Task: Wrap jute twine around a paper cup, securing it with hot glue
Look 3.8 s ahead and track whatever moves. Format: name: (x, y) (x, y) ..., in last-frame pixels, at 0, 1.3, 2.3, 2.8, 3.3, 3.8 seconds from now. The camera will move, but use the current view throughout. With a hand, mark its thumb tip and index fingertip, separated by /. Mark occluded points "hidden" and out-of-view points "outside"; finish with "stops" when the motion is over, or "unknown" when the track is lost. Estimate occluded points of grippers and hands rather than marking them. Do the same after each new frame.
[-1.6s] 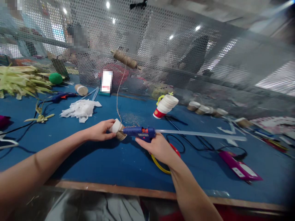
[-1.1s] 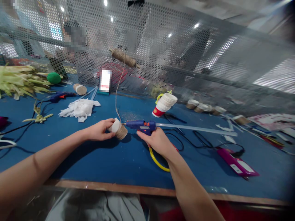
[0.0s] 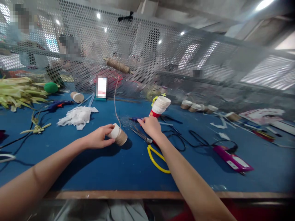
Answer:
jute twine strand: (115, 106) (125, 108) (123, 109) (124, 105) (121, 106) (121, 105)
left hand: (115, 140)/(118, 139) (120, 143)/(122, 142) (120, 143)/(124, 140) (123, 144)/(122, 139) stops
right hand: (136, 119)/(140, 125) (128, 123)/(128, 126) (126, 125)/(128, 130) (127, 127)/(128, 130) (123, 129)/(124, 131) (124, 129)/(124, 131)

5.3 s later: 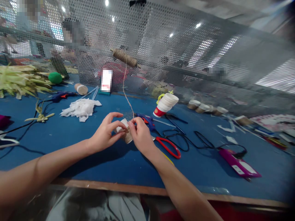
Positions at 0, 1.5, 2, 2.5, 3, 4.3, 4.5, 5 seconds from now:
twine-wrapped paper cup: (125, 130) (123, 125) (121, 125) (119, 125) (118, 124) (121, 125) (121, 125) (119, 124)
blue hot glue gun: (147, 120) (148, 116) (149, 117) (143, 124) (140, 127) (145, 125) (145, 125) (142, 127)
jute twine strand: (128, 100) (120, 98) stops
left hand: (123, 132)/(125, 128) (120, 129)/(122, 128) (119, 129)/(121, 127) stops
right hand: (130, 122)/(130, 125) (148, 121)/(148, 121) (144, 126)/(142, 125) (136, 131)/(138, 132) (137, 132)/(137, 133) (139, 131)/(139, 133) (139, 131)/(140, 134) (138, 133)/(142, 141)

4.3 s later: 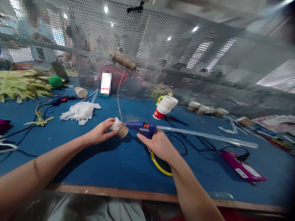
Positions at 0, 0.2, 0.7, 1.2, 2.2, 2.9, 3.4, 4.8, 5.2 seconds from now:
blue hot glue gun: (144, 128) (144, 128) (141, 130) (145, 126) (142, 130) (145, 126) (141, 131) (150, 118) (146, 120)
right hand: (138, 134)/(138, 136) (138, 134)/(139, 138) (137, 136)/(141, 145) (139, 133)/(145, 142) (137, 136)/(139, 141) (139, 132)/(149, 144) (135, 137)/(138, 142) (146, 120)/(148, 125) (144, 119)/(148, 123)

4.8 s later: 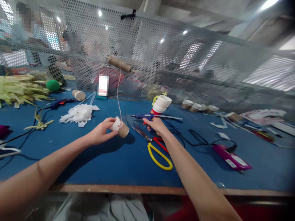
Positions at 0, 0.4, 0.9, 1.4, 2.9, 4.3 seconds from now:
twine-wrapped paper cup: (120, 128) (121, 129) (122, 130) (124, 133) (125, 133) (120, 134)
jute twine strand: (118, 101) (118, 101) (127, 101) (130, 101) (129, 100) (123, 104)
left hand: (117, 132)/(120, 129) (118, 134)/(120, 131) (119, 134)/(120, 131) (121, 137)/(124, 132) (122, 141)/(125, 133) (120, 135)/(119, 133)
right hand: (144, 119)/(146, 124) (142, 118)/(145, 122) (126, 116)/(126, 117) (130, 118)/(130, 120) (129, 120)/(130, 125) (122, 125)/(122, 127)

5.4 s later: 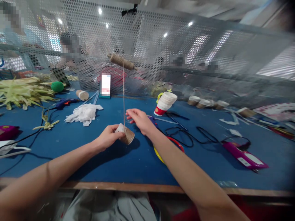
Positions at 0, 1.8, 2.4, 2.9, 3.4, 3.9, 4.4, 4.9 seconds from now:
blue hot glue gun: (152, 120) hidden (147, 122) (144, 126) (144, 127) (145, 128) stops

